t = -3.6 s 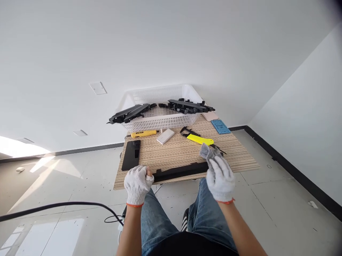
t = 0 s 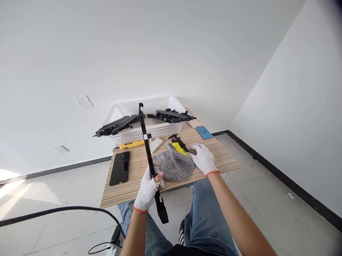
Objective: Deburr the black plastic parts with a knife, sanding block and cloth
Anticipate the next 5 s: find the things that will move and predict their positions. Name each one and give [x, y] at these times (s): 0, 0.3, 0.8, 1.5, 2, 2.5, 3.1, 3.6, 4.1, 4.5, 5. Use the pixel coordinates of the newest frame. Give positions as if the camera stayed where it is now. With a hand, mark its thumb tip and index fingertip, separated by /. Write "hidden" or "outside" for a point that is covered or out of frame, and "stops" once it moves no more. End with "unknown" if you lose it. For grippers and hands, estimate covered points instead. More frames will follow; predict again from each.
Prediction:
long black plastic part: [151, 164] [152, 167] [152, 166] [153, 165] [154, 167] [156, 166] [157, 163] [155, 162] [155, 160] [156, 155] [155, 154]
black caliper: [182, 144] [181, 144] [200, 139] [183, 144] [157, 149] [157, 152] [155, 145] [153, 146] [150, 143] [148, 136] [148, 136]
left hand: [164, 169]/[161, 165] [164, 169]/[161, 165] [164, 168]/[162, 164] [162, 171]/[161, 160] [162, 170]/[163, 161] [162, 171]/[162, 163] [163, 173]/[163, 160] [162, 169]/[162, 160] [161, 171]/[160, 159] [160, 171]/[159, 157] [162, 174]/[158, 156]
right hand: [189, 151]/[190, 147] [188, 151]/[189, 151] [196, 144]/[201, 146] [189, 160]/[187, 148] [162, 160]/[163, 153] [160, 160]/[160, 152] [155, 148]/[156, 145] [159, 147]/[162, 151] [156, 153]/[157, 151] [155, 148]/[155, 143] [155, 147]/[157, 139]

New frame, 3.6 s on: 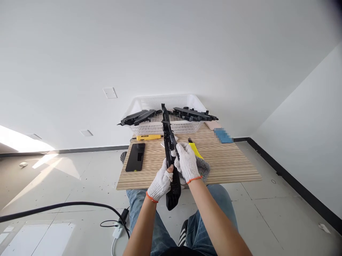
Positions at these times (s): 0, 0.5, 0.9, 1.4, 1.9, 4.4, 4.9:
long black plastic part: [169, 156] [169, 154] [171, 149] [171, 148] [170, 149] hidden [168, 146]
black caliper: [172, 139] [170, 138] [170, 133] [170, 132] [169, 131] [166, 134] [167, 129]
right hand: [175, 142]/[177, 147] [172, 148]/[172, 146] [172, 142]/[171, 138] [172, 142]/[173, 135] [171, 143]/[172, 136] [167, 140]/[167, 139] [168, 134]/[169, 128]

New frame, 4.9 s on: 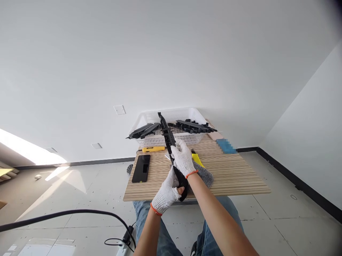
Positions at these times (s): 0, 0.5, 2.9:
long black plastic part: [172, 156] [173, 153] [151, 111]
black caliper: [171, 141] [184, 164] [213, 167]
left hand: [187, 186]/[177, 161] [182, 178]/[174, 160] [159, 181]/[160, 168]
right hand: [172, 145]/[173, 140] [186, 174]/[188, 169] [147, 114]/[146, 110]

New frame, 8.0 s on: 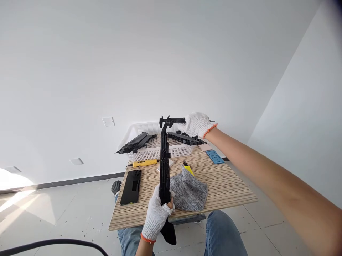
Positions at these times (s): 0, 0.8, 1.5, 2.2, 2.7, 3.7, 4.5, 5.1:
black caliper: [176, 121] [172, 123] [175, 133] [175, 135] [174, 135] [175, 146] [176, 144] [173, 160]
right hand: [176, 125]/[186, 126] [175, 126]/[182, 126] [178, 134]/[183, 131] [179, 138]/[185, 139] [178, 139]/[184, 139] [181, 148]/[180, 129] [180, 148]/[185, 130] [183, 163]/[178, 145]

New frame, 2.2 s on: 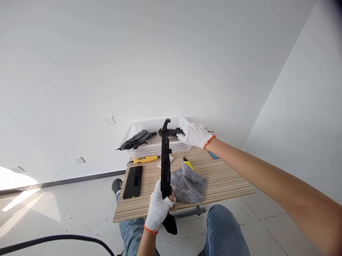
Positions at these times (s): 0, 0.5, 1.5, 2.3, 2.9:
black caliper: [174, 132] [174, 131] [175, 141] [176, 140] [173, 155]
right hand: [179, 134]/[184, 135] [177, 135]/[184, 135] [180, 144]/[180, 126] [179, 144]/[184, 126] [183, 158]/[178, 141]

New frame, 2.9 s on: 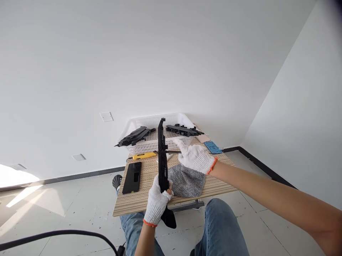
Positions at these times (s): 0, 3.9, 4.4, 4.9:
long black plastic part: [163, 171] [165, 157] [166, 188] hidden
black caliper: [171, 151] [165, 168] [174, 229] [188, 161]
left hand: [169, 190]/[166, 175] [176, 172]/[171, 164] [159, 211]/[160, 207] unknown
right hand: [181, 154]/[176, 137] [172, 175]/[169, 181] [190, 216]/[184, 221] [184, 171]/[187, 182]

